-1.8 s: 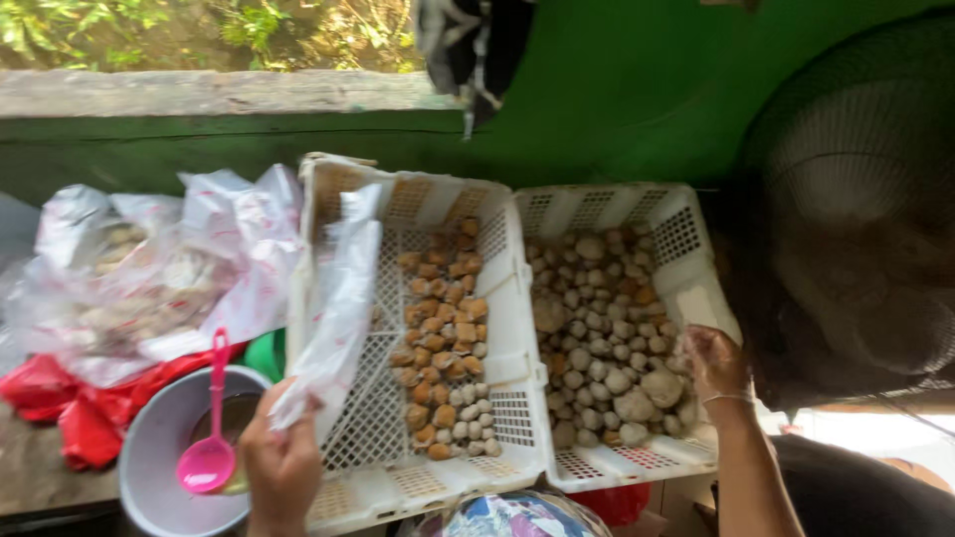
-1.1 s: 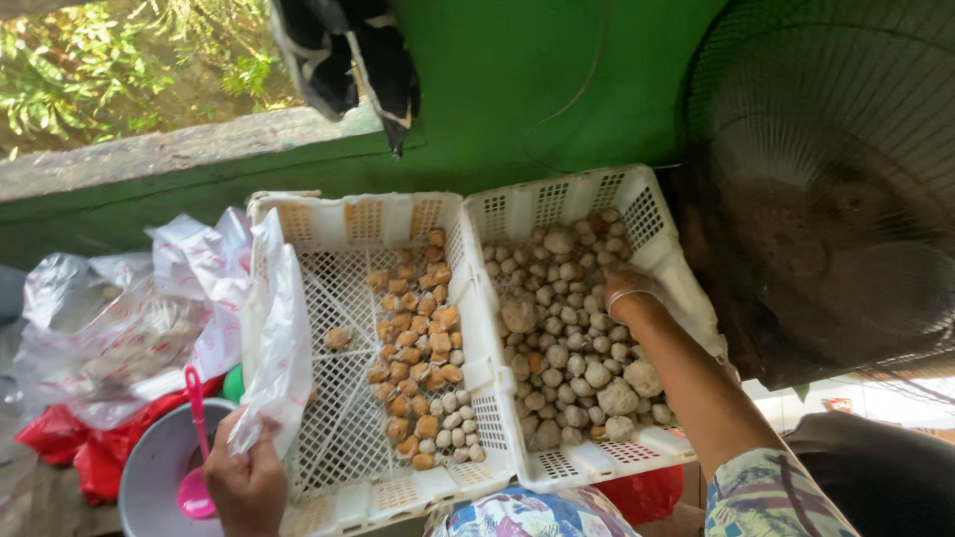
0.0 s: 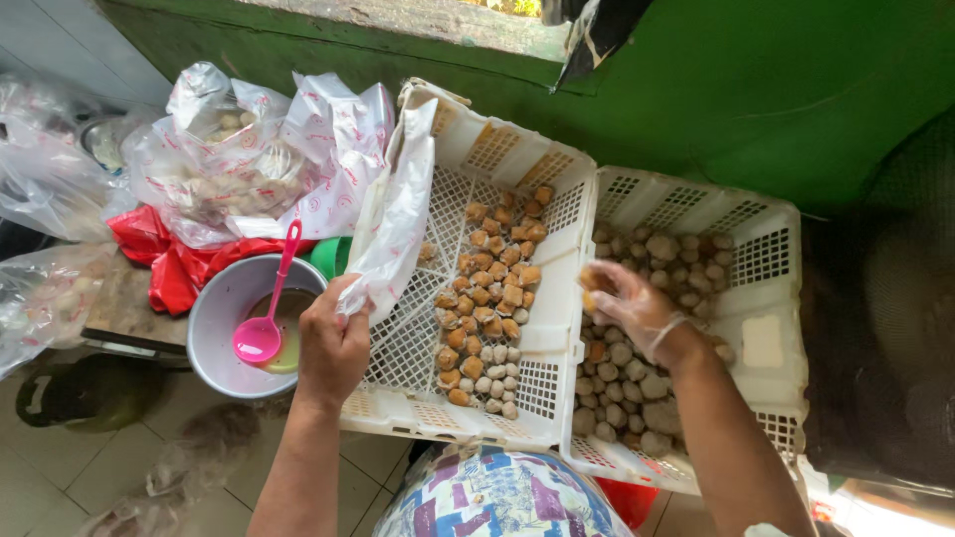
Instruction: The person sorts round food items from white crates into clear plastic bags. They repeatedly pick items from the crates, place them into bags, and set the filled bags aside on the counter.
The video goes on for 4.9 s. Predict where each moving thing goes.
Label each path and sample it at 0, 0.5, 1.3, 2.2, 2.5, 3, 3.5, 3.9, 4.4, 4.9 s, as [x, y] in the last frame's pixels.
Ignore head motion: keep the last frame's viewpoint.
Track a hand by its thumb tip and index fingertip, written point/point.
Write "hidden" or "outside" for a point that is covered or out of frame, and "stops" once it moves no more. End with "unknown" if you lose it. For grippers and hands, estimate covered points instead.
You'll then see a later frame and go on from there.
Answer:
clear plastic bag with red print: [395, 216] [401, 221] [403, 229] [378, 262] [369, 270] [404, 273] [392, 270] [410, 271] [404, 263] [417, 275]
handful of fried tofu pieces: hidden hidden hidden hidden hidden hidden hidden [598, 252] [618, 253] hidden
fried tofu wedge: [595, 352] [595, 352] [595, 352] [595, 352] [595, 352] [595, 352] [595, 352] [595, 352] [595, 352] [562, 334]
left hand: [361, 300]/[363, 279] [366, 302]/[365, 283] [367, 305]/[369, 282] [392, 369]/[393, 339] [388, 370]/[388, 351] [414, 380]/[414, 354] [409, 379]/[410, 347] [411, 381]/[407, 356] [413, 377]/[409, 359] [416, 381]/[412, 362]
right hand: [605, 293]/[597, 271] [547, 298]/[549, 303] [690, 246]/[692, 239] [636, 282]/[638, 285] [619, 278]/[616, 269] [620, 272]/[627, 261] [577, 252]/[585, 245] [587, 274]/[586, 256] [630, 237]/[627, 223] [599, 365]/[594, 348]

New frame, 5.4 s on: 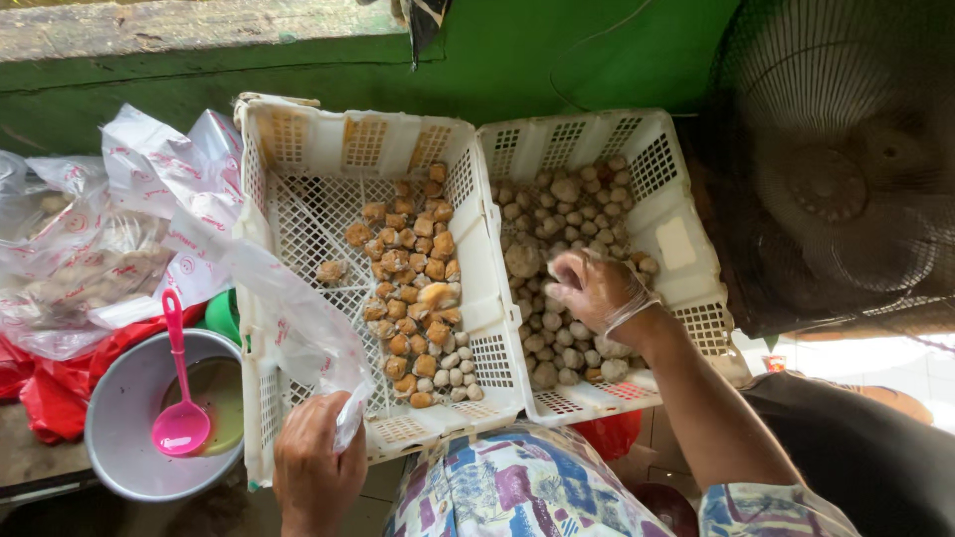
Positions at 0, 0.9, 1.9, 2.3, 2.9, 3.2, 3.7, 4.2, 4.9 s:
right hand: [547, 307]/[549, 288] [619, 376]/[610, 369] [564, 320]/[551, 300] [635, 256]/[627, 236] [637, 308]/[633, 291] [632, 279]/[632, 271] [623, 259]/[619, 261] [614, 260]/[615, 262] [621, 285]/[618, 266]

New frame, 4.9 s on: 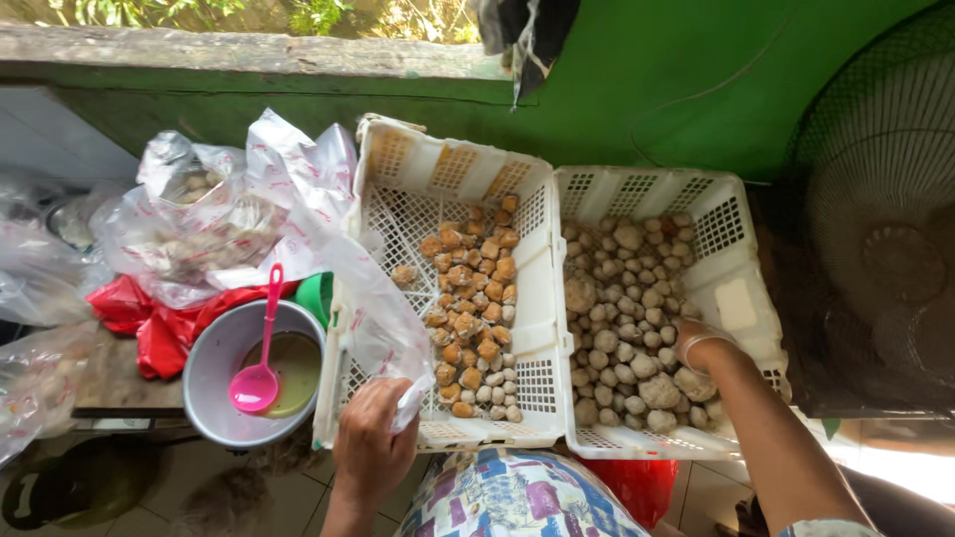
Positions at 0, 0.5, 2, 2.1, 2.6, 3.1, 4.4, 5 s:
clear plastic bag with red print: [380, 316] [381, 313] [375, 328] [373, 326] [373, 324] [368, 320] [423, 331] [502, 408]
left hand: [412, 404]/[408, 385] [416, 408]/[414, 388] [406, 409]/[404, 390] [404, 409]/[402, 390] [407, 409]/[402, 392] [407, 400]/[401, 385] [453, 439]/[458, 417] [481, 406]/[431, 355]
right hand: [678, 342]/[676, 324] [633, 266]/[627, 247] [691, 346]/[688, 339] [690, 356]/[688, 354] [670, 344]/[668, 343] [653, 354]/[649, 328] [517, 376]/[530, 331] [541, 358]/[528, 350]

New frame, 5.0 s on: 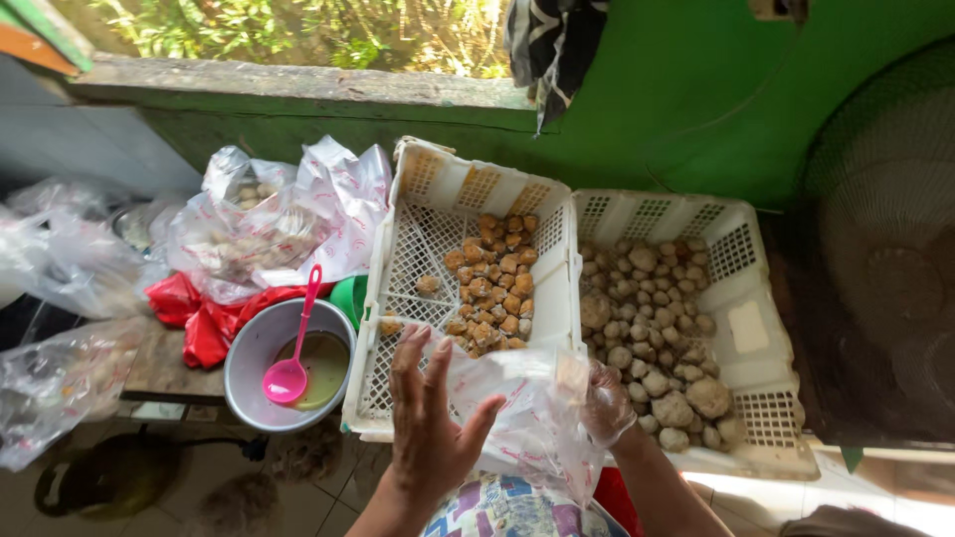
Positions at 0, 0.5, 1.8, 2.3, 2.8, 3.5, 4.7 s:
clear plastic bag with red print: [519, 410] [501, 394] [496, 387] [454, 406] [461, 379] [448, 389] [447, 383]
left hand: [500, 402]/[457, 351] [450, 367]/[452, 375] [422, 392]/[436, 350] [421, 387]/[423, 380] [425, 361]/[418, 325] [418, 368]/[419, 342] [411, 366]/[418, 351]
right hand: [558, 369]/[545, 362] [499, 343]/[499, 314] [577, 334]/[574, 328] [482, 400]/[471, 370] [477, 306]/[479, 293] [470, 434]/[457, 407] [481, 384]/[470, 378]

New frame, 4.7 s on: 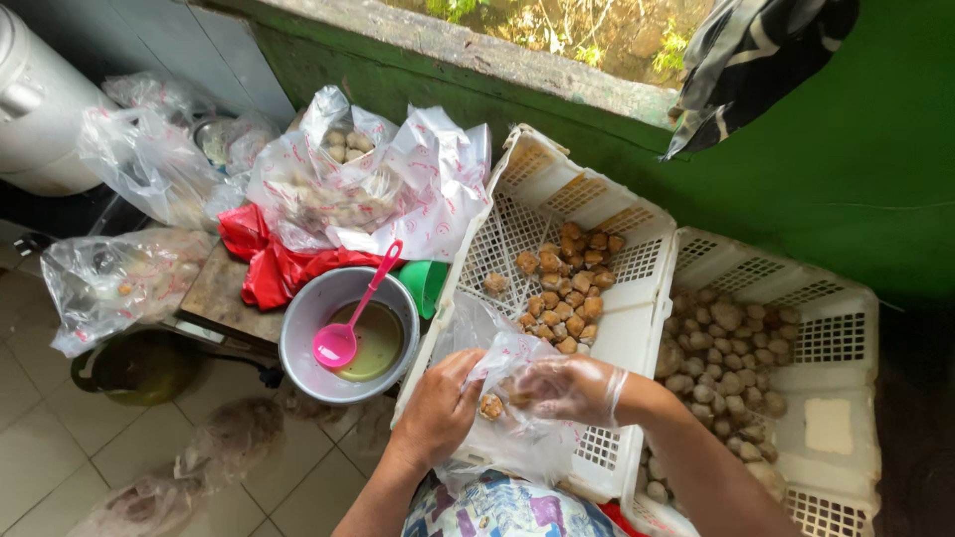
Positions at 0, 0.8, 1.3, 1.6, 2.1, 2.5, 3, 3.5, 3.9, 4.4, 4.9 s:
fried tofu piece: [495, 282] [495, 282] [495, 282] [502, 276] [520, 391] hidden hidden hidden hidden hidden hidden
fried tofu piece: hidden hidden hidden hidden hidden [551, 253] [550, 414] hidden hidden hidden hidden
left hand: [483, 373]/[490, 356] [490, 372]/[495, 359] [486, 372]/[491, 357] [485, 374]/[491, 358] [490, 375]/[499, 363] [491, 374]/[499, 364] [492, 375]/[500, 365] [490, 371]/[498, 361] [488, 374]/[498, 363] [489, 395]/[493, 387] [496, 402]/[497, 393]
right hand: [544, 406]/[530, 394] [561, 306]/[552, 296] [518, 297]/[516, 291] [495, 292]/[492, 282] [539, 405]/[526, 392] [550, 273]/[546, 260] [563, 419]/[544, 401] [546, 287]/[549, 275] [568, 293]/[562, 284] [515, 436]/[506, 422] [540, 317]/[535, 299]

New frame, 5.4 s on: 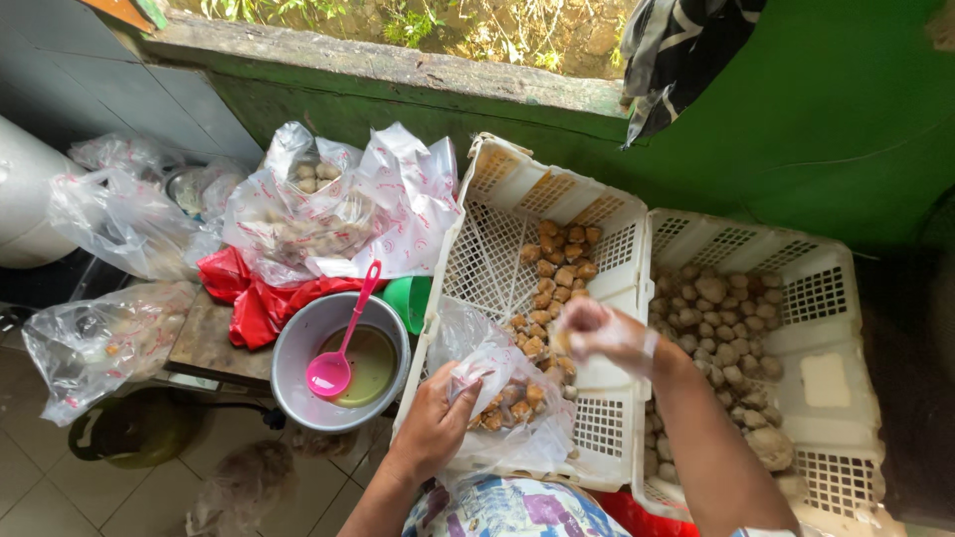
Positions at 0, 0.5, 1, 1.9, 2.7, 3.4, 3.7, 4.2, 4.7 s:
clear plastic bag with red print: [507, 391] [506, 396] [504, 396] [501, 394] [543, 453] [511, 449] [508, 444] [504, 410] [517, 401]
left hand: [477, 381]/[484, 375] [472, 376]/[477, 350] [474, 376]/[478, 352] [471, 377]/[479, 359] [539, 536]/[549, 528] outside/[553, 524] [516, 515]/[532, 511] [475, 404]/[496, 379] [485, 402]/[473, 377]
right hand: [563, 348]/[553, 339] [542, 310]/[540, 291] [554, 336]/[549, 331] [530, 278]/[534, 267] [608, 476]/[611, 483] [487, 306]/[482, 302] [508, 375]/[496, 359] [561, 333]/[548, 331] [554, 372]/[543, 372]

